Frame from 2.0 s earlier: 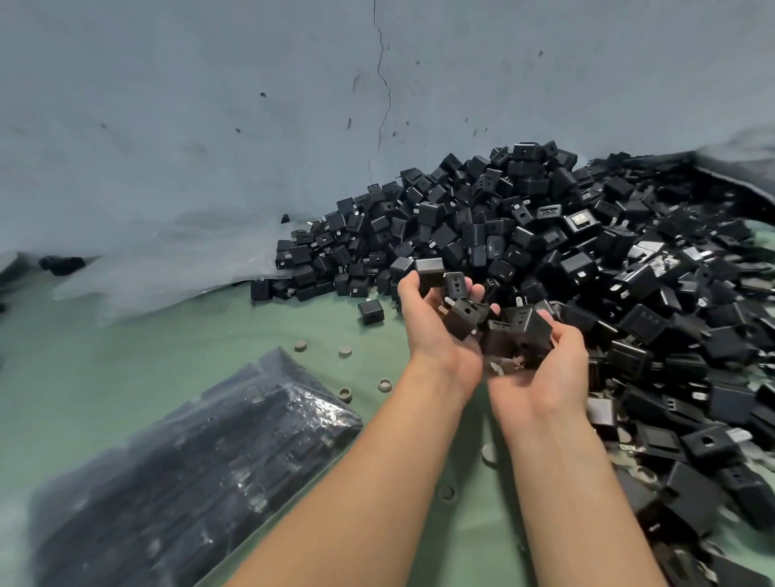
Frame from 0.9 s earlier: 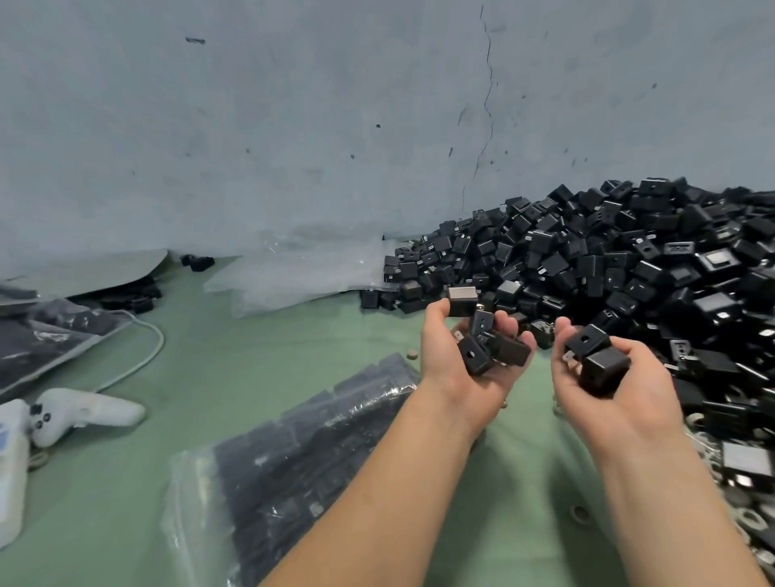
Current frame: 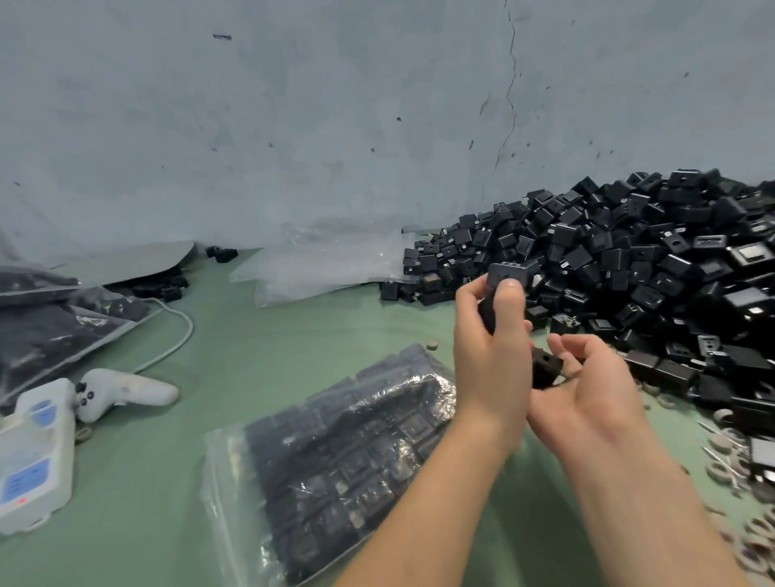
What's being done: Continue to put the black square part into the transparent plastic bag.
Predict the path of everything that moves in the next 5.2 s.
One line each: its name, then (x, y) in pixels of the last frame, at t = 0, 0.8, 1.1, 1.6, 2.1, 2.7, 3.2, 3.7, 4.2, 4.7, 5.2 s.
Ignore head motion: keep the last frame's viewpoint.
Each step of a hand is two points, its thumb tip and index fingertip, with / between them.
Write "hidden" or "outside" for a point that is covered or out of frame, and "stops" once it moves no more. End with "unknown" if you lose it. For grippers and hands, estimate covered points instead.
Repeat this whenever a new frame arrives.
transparent zip bag of black parts: (345, 454) (345, 454) (345, 454) (345, 454) (338, 467) (334, 463) (321, 470) stops
handful of black square parts: (545, 367) (498, 371) (491, 378) (449, 390) (446, 393) (444, 392) (405, 397) (372, 394) (452, 400) (465, 415) (469, 414)
black square part: (507, 278) (324, 313) (155, 436) (212, 489) (227, 495) hidden hidden hidden hidden hidden hidden
black square part: hidden (495, 383) (488, 392) (450, 412) (446, 414) (445, 414) (405, 419) (341, 431) (175, 492) (192, 498) (199, 505)
left hand: (514, 279)/(520, 283) (350, 318)/(314, 291) (166, 430)/(161, 432) (228, 510)/(228, 474) (248, 519)/(265, 479) (239, 478)/(254, 495) (154, 419)/(155, 397) (361, 447)/(320, 420) (163, 490)/(171, 472) (198, 471)/(203, 475) (220, 511)/(210, 491)
right hand: (547, 332)/(543, 326) (514, 338)/(492, 322) (498, 351)/(482, 330) (458, 351)/(438, 342) (455, 353)/(435, 342) (453, 353)/(435, 341) (414, 355)/(395, 350) (385, 348)/(363, 349) (469, 368)/(446, 367) (487, 390)/(465, 384) (491, 390)/(468, 376)

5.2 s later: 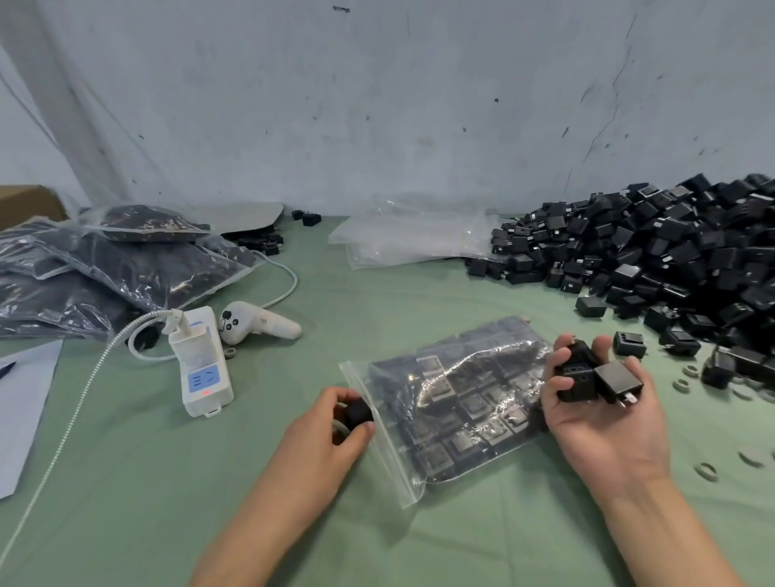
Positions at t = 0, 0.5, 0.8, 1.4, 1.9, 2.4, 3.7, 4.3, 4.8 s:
transparent zip bag of black parts: (453, 403) (457, 398) (464, 397) (466, 399) (467, 395) (459, 407) (454, 398) stops
handful of black square parts: (593, 375) (586, 351) (589, 350) (582, 351) (559, 347) (517, 348) (541, 347) (543, 350) (536, 348)
black square part: (356, 414) (368, 405) (384, 399) hidden hidden hidden hidden hidden hidden
black square part: hidden hidden hidden hidden (547, 358) (499, 353) (372, 405) hidden hidden
left hand: (372, 422)/(365, 405) (388, 421)/(388, 392) (394, 412)/(388, 384) (385, 394)/(386, 394) (398, 387)/(402, 391) (393, 331)/(398, 324) (402, 396)/(402, 388) (384, 384)/(387, 393) (390, 374)/(393, 384)
right hand: (615, 358)/(599, 342) (608, 330)/(590, 314) (610, 328)/(592, 313) (604, 330)/(584, 314) (581, 322)/(556, 311) (536, 320)/(517, 316) (553, 317)/(548, 312) (554, 318)/(548, 311) (545, 318)/(537, 312)

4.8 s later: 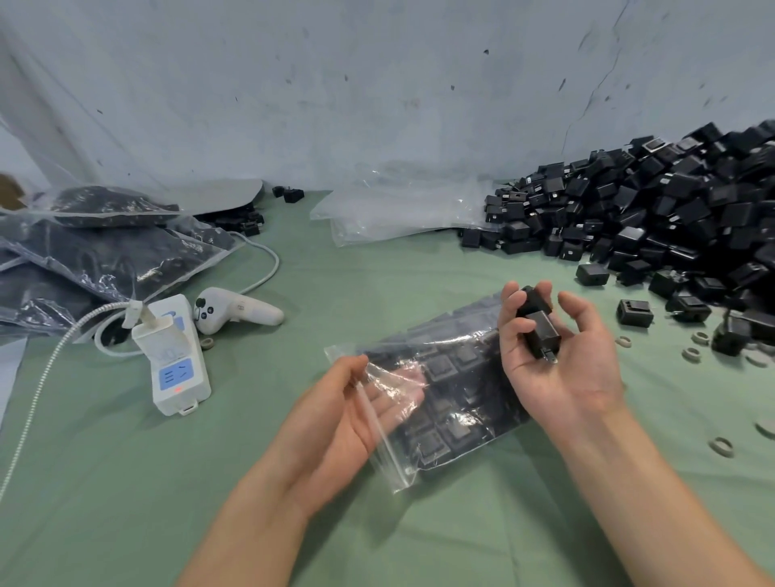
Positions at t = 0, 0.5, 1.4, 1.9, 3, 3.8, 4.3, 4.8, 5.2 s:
handful of black square parts: (538, 323) (483, 342) (499, 342) (504, 339) (490, 350) (510, 328) (408, 361) (298, 400) (339, 405)
black square part: (541, 334) (442, 300) hidden hidden hidden hidden hidden hidden hidden
left hand: (376, 359)/(380, 371) (355, 325)/(367, 321) (373, 387)/(384, 408) (343, 370)/(366, 385) (376, 366)/(382, 365) (358, 352)/(370, 357) (402, 357)/(410, 328) (292, 381)/(303, 381) (333, 386)/(338, 379)
right hand: (547, 289)/(538, 282) (445, 302)/(439, 272) (504, 283)/(474, 284) (515, 282)/(487, 283) (467, 337)/(464, 336) (487, 309)/(464, 303) (405, 376)/(379, 300) (521, 311)/(506, 267) (538, 336)/(498, 324)

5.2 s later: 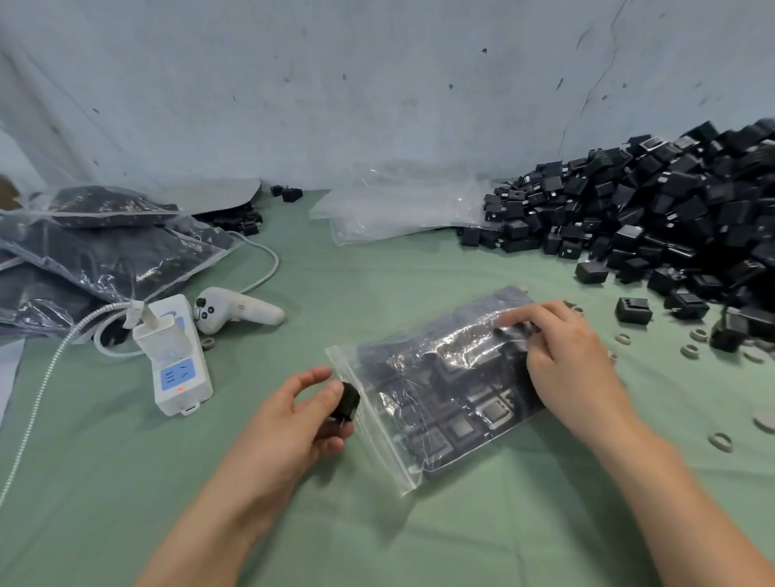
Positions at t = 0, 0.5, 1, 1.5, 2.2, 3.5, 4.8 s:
transparent zip bag of black parts: (458, 378) (456, 374) (458, 375) (457, 375) (468, 377) (431, 370) (431, 370)
handful of black square parts: (343, 404) (359, 389) hidden hidden hidden hidden hidden
left hand: (336, 385)/(341, 378) (388, 374)/(390, 372) (387, 361)/(389, 373) (387, 360)/(387, 367) (344, 365)/(348, 363) outside/(767, 291) (764, 248)/outside
right hand: (540, 334)/(500, 323) (523, 362)/(502, 331) (535, 360)/(518, 336) (535, 353)/(514, 334) (618, 326)/(605, 301) outside (768, 299)/(732, 287)

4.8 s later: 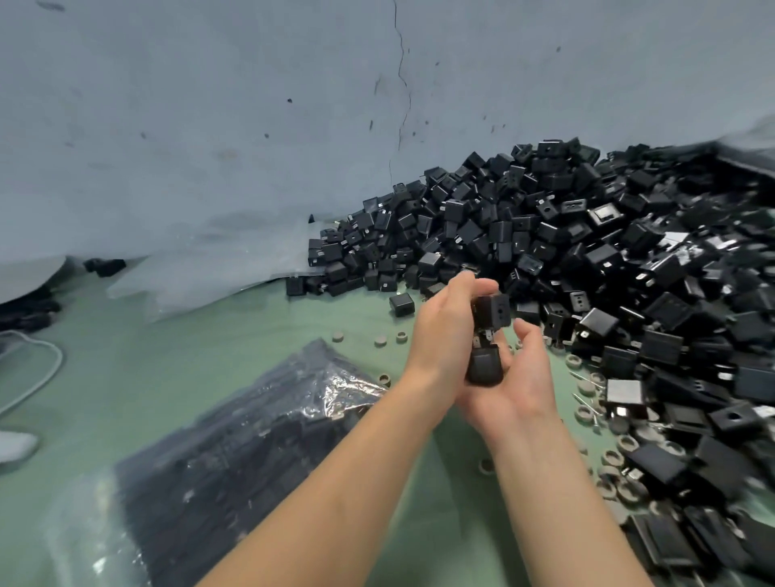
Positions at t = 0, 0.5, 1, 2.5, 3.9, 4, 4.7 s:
transparent zip bag of black parts: (224, 466) (224, 466) (224, 466) (251, 464) (220, 478) (213, 483) (161, 524)
handful of black square parts: (487, 341) (491, 344) (495, 347) (400, 357) (382, 354) (377, 354) (225, 424)
black square part: hidden hidden (435, 233) (93, 556) hidden hidden hidden
left hand: (475, 275)/(502, 291) (549, 313)/(541, 314) (451, 239)/(452, 213) (139, 553)/(128, 506) (81, 549)/(98, 523) (62, 521)/(104, 528) outside

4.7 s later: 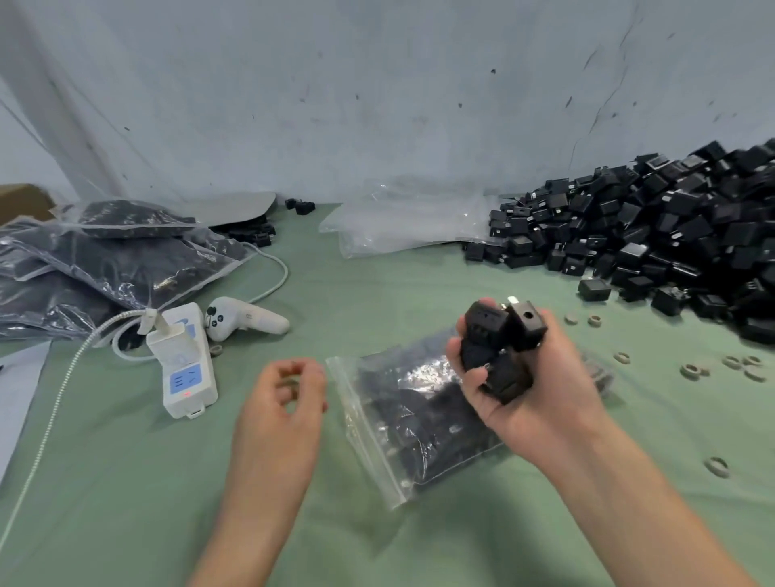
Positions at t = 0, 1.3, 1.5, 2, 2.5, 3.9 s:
transparent zip bag of black parts: (442, 405) (455, 392) (454, 393) (451, 391) (454, 391) (471, 376)
handful of black square parts: (500, 345) (563, 339) (564, 338) (559, 340) (559, 339) (415, 435)
black square part: (486, 323) (390, 402) (396, 405) (411, 402) hidden hidden
black square part: hidden (572, 308) (574, 308) (568, 310) (566, 309) (365, 417)
left hand: (317, 364)/(323, 370) (385, 427)/(369, 375) (373, 433)/(381, 386) (396, 405)/(388, 404) (394, 413)/(404, 426) (371, 423)/(363, 411)
right hand: (505, 303)/(482, 306) (569, 301)/(542, 311) (571, 301)/(543, 311) (567, 301)/(537, 311) (566, 301)/(537, 312) (359, 433)/(404, 437)

